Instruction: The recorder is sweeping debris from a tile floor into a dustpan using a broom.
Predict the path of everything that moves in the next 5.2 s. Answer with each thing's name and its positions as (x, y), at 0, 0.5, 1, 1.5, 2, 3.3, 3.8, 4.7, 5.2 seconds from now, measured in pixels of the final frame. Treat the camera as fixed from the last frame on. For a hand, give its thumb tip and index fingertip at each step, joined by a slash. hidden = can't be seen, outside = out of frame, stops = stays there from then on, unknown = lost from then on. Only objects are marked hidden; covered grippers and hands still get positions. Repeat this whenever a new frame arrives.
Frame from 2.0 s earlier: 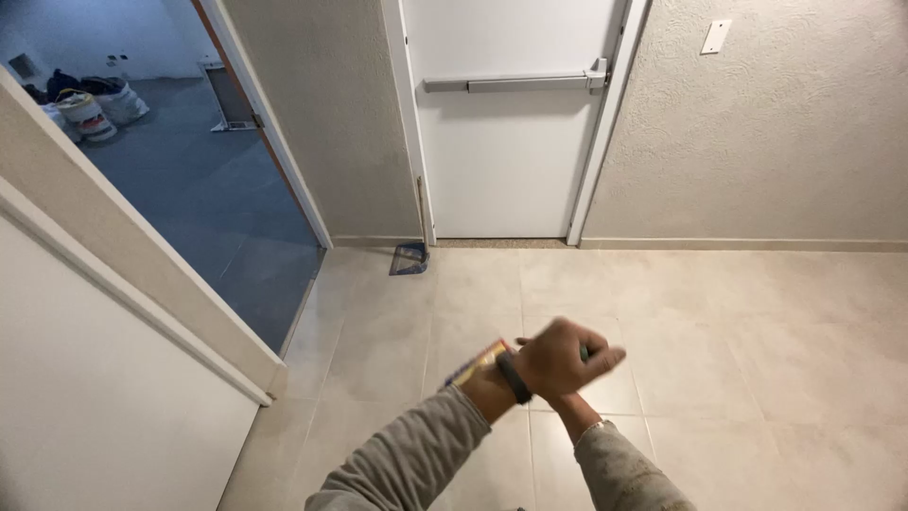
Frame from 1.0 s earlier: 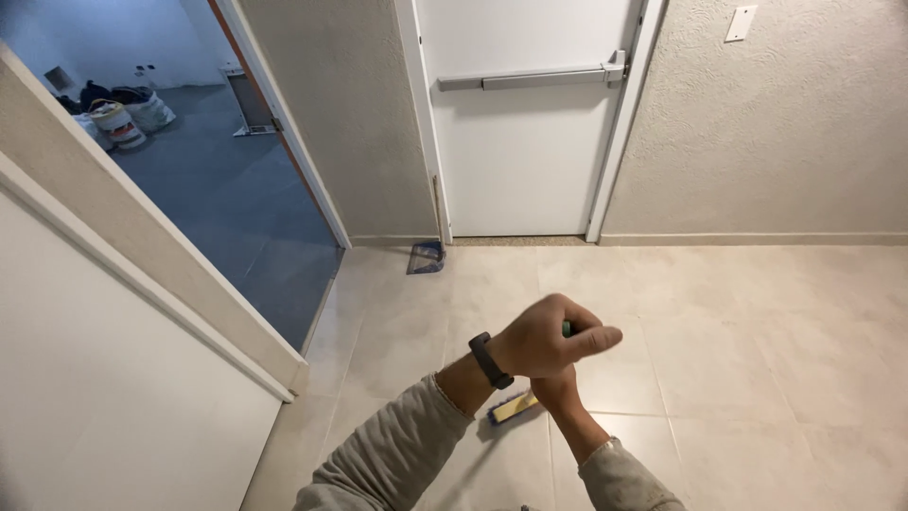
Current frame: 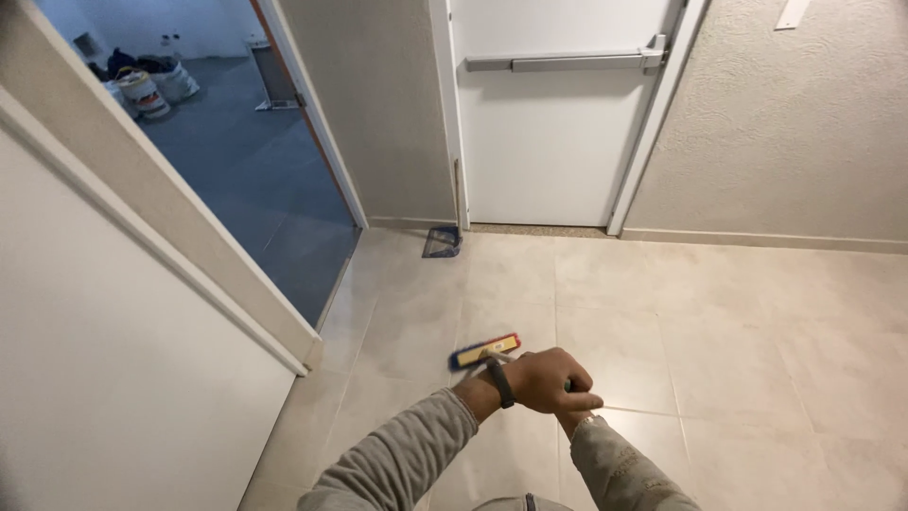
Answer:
broom with red and blue bristles: (485, 351) (515, 410) (465, 341) (401, 424) (403, 331) (305, 357) (371, 302) (272, 313) (266, 333)
left hand: (599, 402)/(561, 403) (540, 330)/(500, 342) (536, 388)/(505, 389) (374, 305)/(362, 319) (338, 299)/(337, 317) (210, 263)/(216, 296) (227, 290)/(235, 321) (199, 225)/(207, 259) (190, 244)/(198, 272)
right hand: (512, 358)/(511, 352) (488, 350)/(489, 351) (474, 364)/(480, 365) (376, 344)/(396, 355) (375, 327)/(382, 322) (260, 339)/(283, 348) (298, 330)/(309, 332) (264, 304)/(272, 310) (255, 313)/(268, 319)

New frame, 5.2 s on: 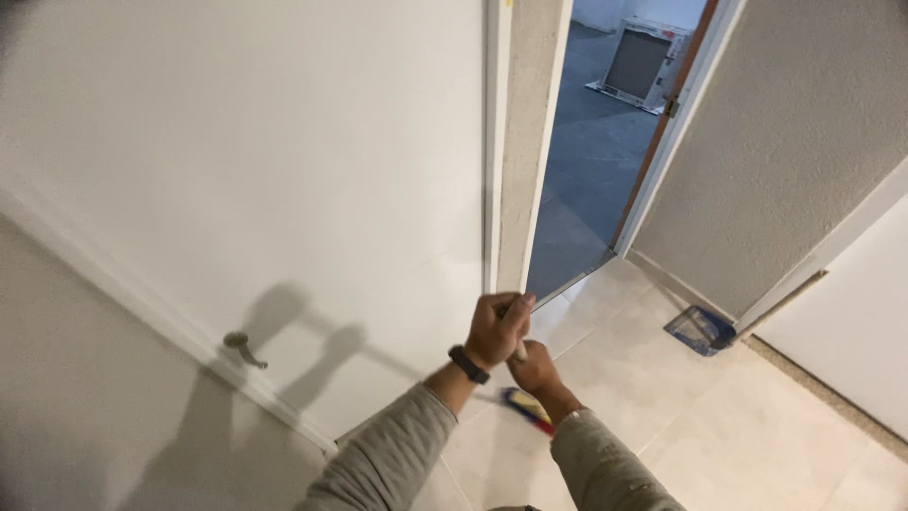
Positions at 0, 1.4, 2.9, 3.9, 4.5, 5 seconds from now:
broom with red and blue bristles: (528, 409) (567, 370) (494, 315) (471, 310) (490, 310) (523, 298)
left hand: (533, 301)/(520, 329) (595, 247)/(575, 273) (522, 227)/(503, 248) (526, 228)/(508, 246) (547, 185)/(527, 203) (570, 176)/(557, 194)
right hand: (505, 350)/(510, 358) (557, 315)/(561, 331) (522, 297)/(521, 306) (498, 275)/(506, 266) (516, 264)/(523, 277) (539, 246)/(542, 265)

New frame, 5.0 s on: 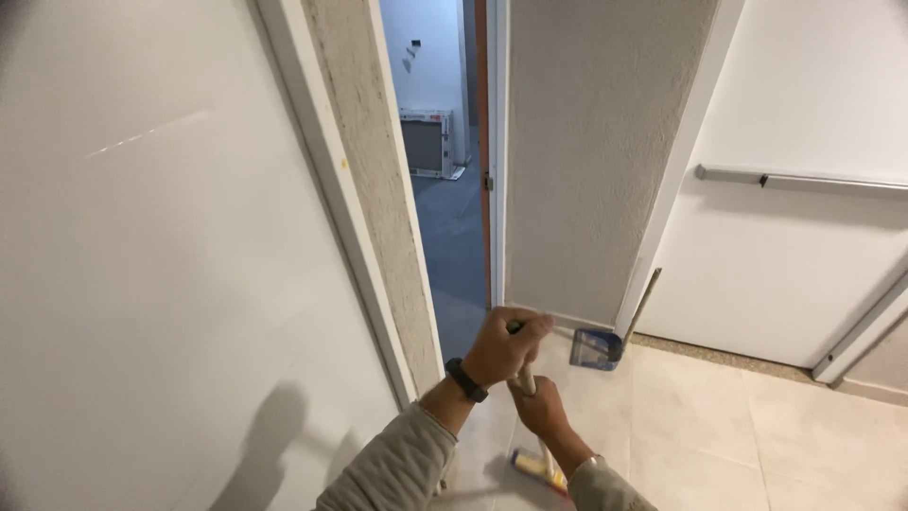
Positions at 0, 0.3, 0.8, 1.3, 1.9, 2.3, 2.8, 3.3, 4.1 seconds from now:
broom with red and blue bristles: (546, 463) (544, 471) (563, 450) (536, 478) (545, 471) (554, 454) (536, 495) (546, 415) (532, 509)
left hand: (551, 330)/(543, 351) (575, 336)/(562, 359) (591, 374)/(572, 396) (589, 353)/(578, 368) (591, 358)/(584, 369) (592, 378)/(574, 395) (604, 342)/(589, 366) (619, 434)/(596, 449) (594, 336)/(583, 355)
right hand: (512, 383)/(522, 399) (521, 400)/(533, 421) (551, 410)/(552, 409) (534, 406)/(540, 414) (539, 405)/(544, 407) (550, 403)/(551, 402) (543, 409)/(545, 421) (565, 442)/(568, 430) (535, 391)/(540, 414)

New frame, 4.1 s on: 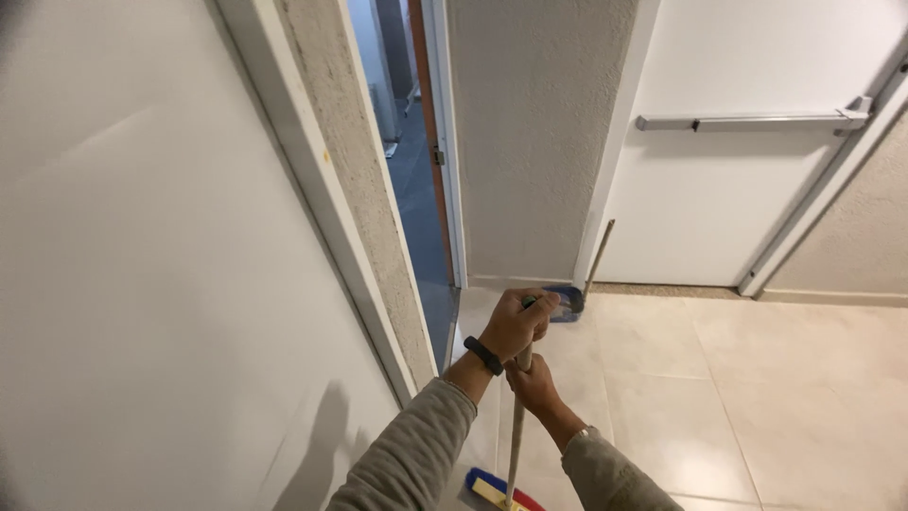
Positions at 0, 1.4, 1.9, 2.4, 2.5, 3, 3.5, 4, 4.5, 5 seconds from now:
broom with red and blue bristles: (512, 473) (549, 443) (560, 434) (564, 451) (561, 455) (652, 427) (610, 471) (611, 446) (612, 443) (686, 460)
left hand: (555, 299)/(546, 319) (570, 298)/(557, 321) (593, 343)/(575, 361) (600, 297)/(580, 321) (601, 295)/(582, 316) (640, 387)/(623, 399) (666, 363)/(640, 380) (656, 394)/(630, 407) (675, 382)/(645, 401) (673, 430)/(664, 436)
right hand: (503, 359)/(511, 380) (524, 347)/(529, 357) (551, 367)/(552, 370) (542, 346)/(546, 358) (543, 345)/(549, 358) (587, 384)/(594, 376) (596, 383)/(599, 391) (606, 397)/(610, 394) (610, 397)/(612, 394) (619, 420)/(630, 407)

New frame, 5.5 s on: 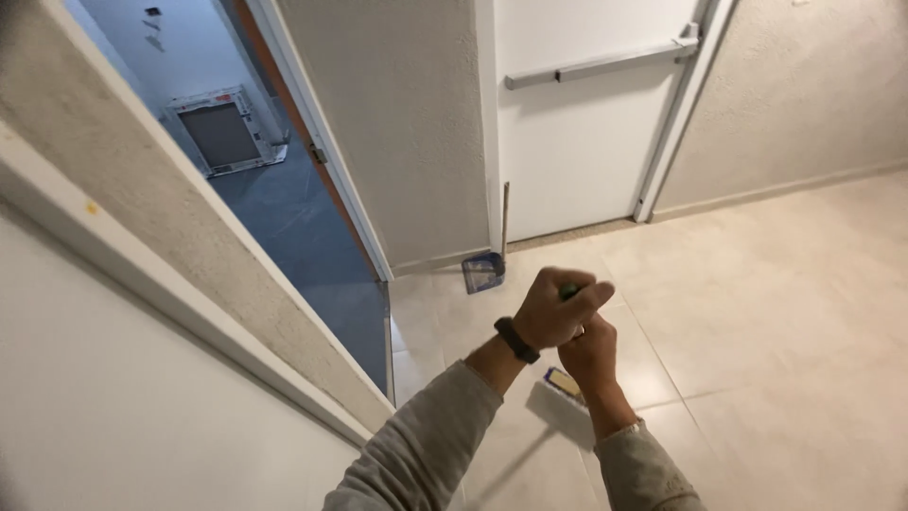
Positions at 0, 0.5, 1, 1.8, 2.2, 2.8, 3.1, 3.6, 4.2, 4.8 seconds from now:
broom with red and blue bristles: (567, 386) (565, 422) (572, 425) (595, 400) (603, 389) (681, 409) (641, 349) (584, 430) (554, 358) (532, 348)
left hand: (610, 292)/(581, 320) (608, 272)/(588, 296) (610, 257)/(594, 287) (662, 323)/(644, 341) (678, 333)/(658, 350) (681, 356)/(670, 368) (678, 377)/(673, 380) (635, 281)/(609, 308) (591, 302)/(577, 326) (558, 288)/(553, 298)
right hand: (562, 322)/(566, 324) (559, 323)/(561, 329) (559, 315)/(561, 324) (595, 335)/(602, 324) (600, 339)/(609, 325) (620, 361)/(632, 351) (615, 346)/(621, 335) (567, 322)/(574, 333) (544, 326)/(547, 321) (521, 306)/(523, 301)

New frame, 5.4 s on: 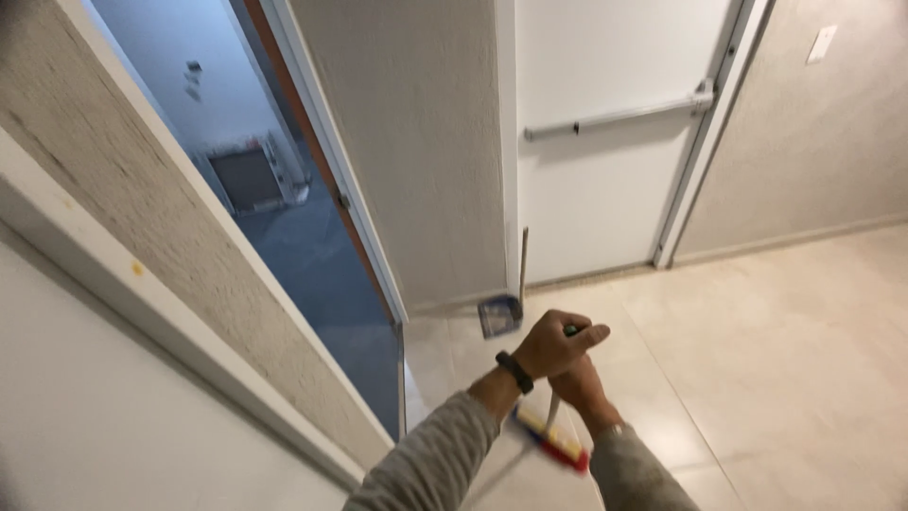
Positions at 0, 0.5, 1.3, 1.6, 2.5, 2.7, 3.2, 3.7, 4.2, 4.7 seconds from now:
broom with red and blue bristles: (548, 431) (536, 415) (523, 416) (527, 416) (494, 416) (518, 406) (466, 416) (454, 406) (431, 407) (432, 375)
left hand: (604, 332)/(584, 352) (578, 278)/(565, 304) (569, 284)/(556, 310) (560, 283)/(546, 308) (516, 269)/(503, 288) (502, 266)/(492, 287) (509, 270)/(501, 286) (508, 275)/(492, 291) (471, 304)/(457, 323) (457, 356)/(445, 381)
right hand: (548, 361)/(548, 354) (530, 336)/(534, 342) (523, 344)/(522, 354) (521, 343)/(521, 353) (475, 326)/(480, 335) (475, 322)/(485, 336) (464, 321)/(467, 332) (452, 338)/(464, 352) (432, 357)/(430, 345) (408, 391)/(410, 378)

